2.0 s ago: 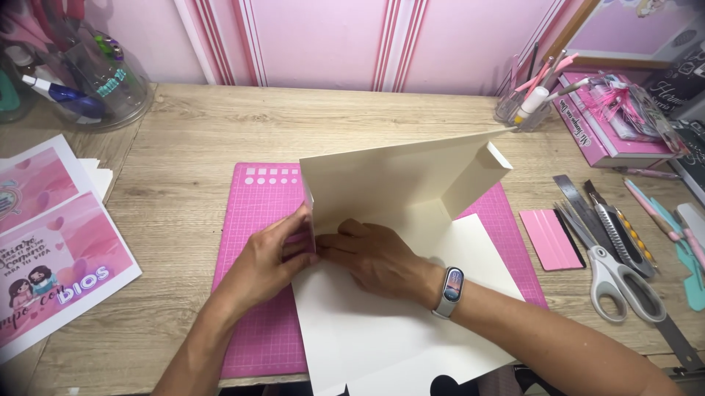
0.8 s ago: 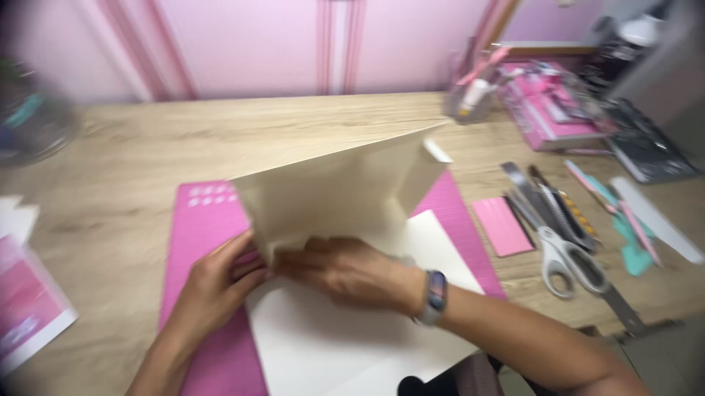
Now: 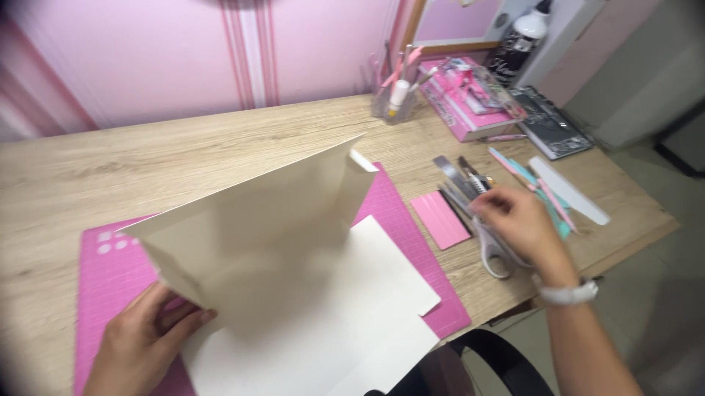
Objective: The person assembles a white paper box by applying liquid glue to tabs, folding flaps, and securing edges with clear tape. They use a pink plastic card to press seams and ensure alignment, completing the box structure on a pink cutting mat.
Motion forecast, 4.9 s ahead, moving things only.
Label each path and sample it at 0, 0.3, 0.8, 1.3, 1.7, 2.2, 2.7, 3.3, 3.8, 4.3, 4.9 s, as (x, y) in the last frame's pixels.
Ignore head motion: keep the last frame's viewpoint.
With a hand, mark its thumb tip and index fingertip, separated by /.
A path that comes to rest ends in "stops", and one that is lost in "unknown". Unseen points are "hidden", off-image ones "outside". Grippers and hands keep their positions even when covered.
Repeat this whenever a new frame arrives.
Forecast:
pink plastic card with black edge: (441, 219) (434, 217) (223, 306) (223, 314) (221, 316) (221, 308) (226, 308) (227, 302) (227, 306) (228, 305) (253, 326)
left hand: (206, 320)/(205, 292) (211, 317)/(200, 269) (208, 325)/(191, 263) (207, 326)/(195, 270) (215, 311)/(195, 261) (213, 308)/(192, 259) (212, 306)/(192, 258) (210, 308)/(189, 259) (212, 309)/(191, 260) (212, 308)/(190, 259) (218, 309)/(195, 261)
right hand: (476, 207)/(480, 200) (430, 236)/(448, 207) (240, 326)/(222, 258) (212, 330)/(203, 301) (218, 332)/(211, 284) (219, 330)/(210, 305) (225, 329)/(214, 319) (225, 323)/(214, 313) (227, 323)/(215, 317) (226, 323)/(214, 316) (259, 339)/(241, 306)

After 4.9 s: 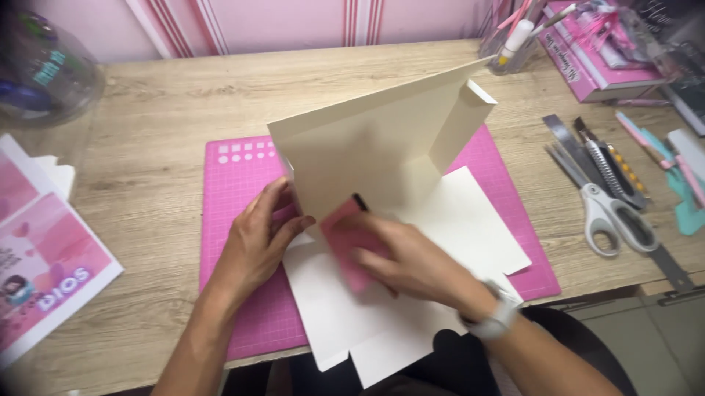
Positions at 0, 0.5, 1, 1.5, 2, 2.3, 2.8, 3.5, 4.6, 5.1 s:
white paper box: (386, 209) (390, 217) (396, 218) (391, 218) (395, 218) (393, 218) (393, 220) (390, 216) (375, 160) (346, 152)
pink plastic card with black edge: (352, 242) (453, 179) (451, 175) (449, 176) (447, 173) (445, 173) (444, 172) (533, 162) (541, 168) (541, 168)
left hand: (320, 223)/(303, 178) (312, 222)/(300, 180) (312, 224)/(297, 179) (311, 224)/(299, 180) (311, 224)/(295, 181) (311, 224)/(297, 181) (311, 225)/(298, 181) (309, 225)/(300, 181) (299, 61)/(304, 40) (331, 270)/(303, 260)
right hand: (356, 255)/(339, 225) (458, 184)/(455, 144) (456, 181)/(454, 140) (457, 179)/(453, 141) (455, 178)/(451, 139) (453, 179)/(449, 138) (454, 177)/(448, 137) (526, 168)/(539, 124) (527, 341)/(519, 294) (470, 187)/(478, 120)

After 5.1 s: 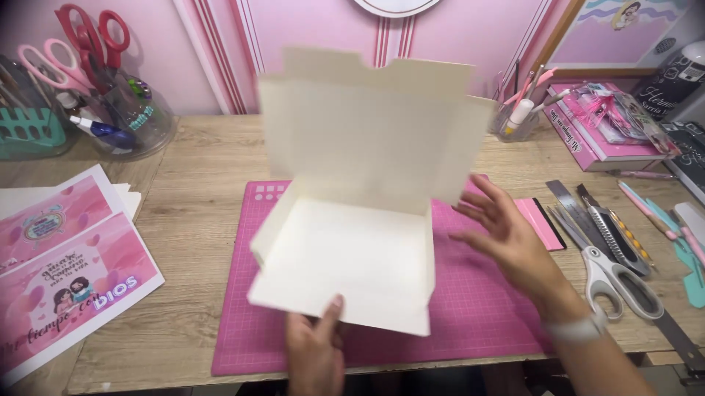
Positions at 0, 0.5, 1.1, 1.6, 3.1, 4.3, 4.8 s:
white paper box: (363, 198) (353, 249) (356, 266) (365, 257) (361, 255) (406, 269) (402, 261)
small white glue bottle with yellow tip: (518, 117) (518, 117) (552, 96) (581, 299) (440, 166) (304, 218) (287, 217)
right hand: (460, 232)/(473, 178) (512, 128)/(524, 117) (545, 85)/(558, 96) (599, 298)/(528, 283) (428, 199)/(436, 152) (304, 237)/(313, 214) (293, 226)/(302, 216)

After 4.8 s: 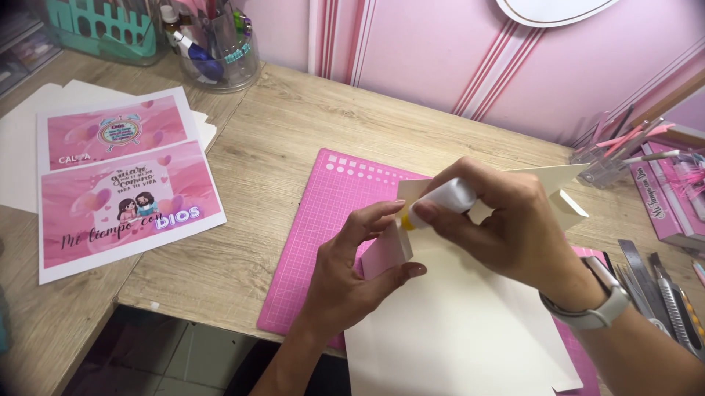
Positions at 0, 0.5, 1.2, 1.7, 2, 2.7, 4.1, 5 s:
white paper box: (463, 275) (461, 274) (460, 277) (462, 276) (461, 277) (466, 273) (447, 277) (452, 272)
small white glue bottle with yellow tip: (439, 204) (437, 196) (437, 211) (446, 221) (442, 203) (663, 201) (650, 243) (560, 149)
left hand: (421, 272)/(397, 208) (420, 269)/(396, 205) (420, 267)/(394, 202) (421, 266)/(394, 201) (420, 264)/(394, 200) (409, 250)/(389, 184) (568, 263)/(566, 254) (577, 267)/(578, 252)
right hand: (419, 211)/(429, 204) (416, 205)/(428, 202) (418, 220)/(428, 215) (422, 230)/(431, 225) (418, 212)/(429, 209) (688, 187)/(643, 190) (624, 247)/(635, 226) (534, 188)/(536, 148)

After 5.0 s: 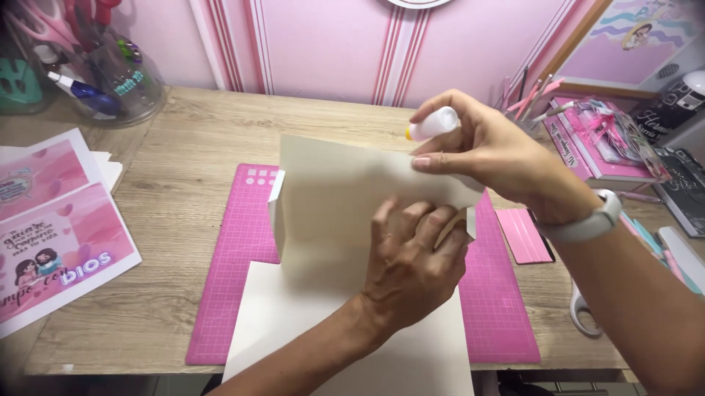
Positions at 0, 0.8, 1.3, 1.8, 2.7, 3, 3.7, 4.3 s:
small white glue bottle with yellow tip: (433, 124) (567, 168) (515, 171) (503, 169) (495, 172) (497, 187) (500, 184) (494, 169)
left hand: (466, 234)/(465, 220) (496, 238)/(461, 202) (466, 208)/(455, 215) (463, 213)/(453, 222) stops
right hand: (418, 166)/(415, 127) (566, 153)/(551, 153) (507, 164)/(507, 164) (481, 178)/(492, 173) (476, 184)/(483, 178) (476, 192)/(486, 182) (479, 189)/(486, 181) (474, 177)/(483, 168)

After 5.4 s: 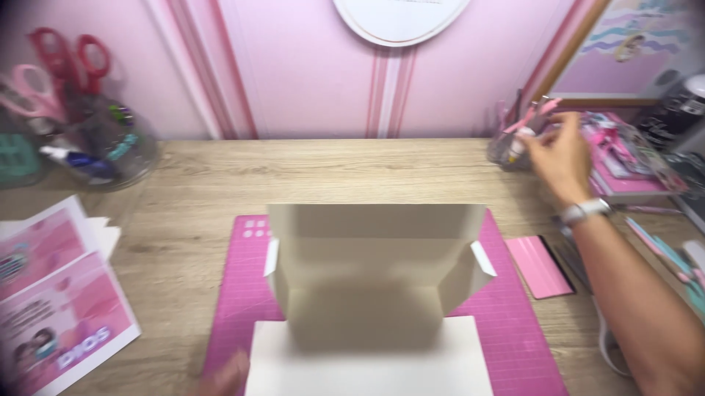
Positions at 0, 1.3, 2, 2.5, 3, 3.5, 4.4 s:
white paper box: (372, 303) (369, 316) (375, 312) (370, 312) stops
left hand: (229, 324)/(235, 312) (282, 290)/(286, 257) (285, 287)/(284, 260) (285, 283)/(285, 263) (288, 294)/(287, 260) (285, 282)/(286, 259) (287, 283)/(292, 237)
right hand: (520, 136)/(547, 124) (474, 282)/(468, 247) (482, 269)/(468, 250) (481, 268)/(469, 247) (476, 284)/(471, 246) (479, 273)/(472, 246) (549, 366)/(525, 343)

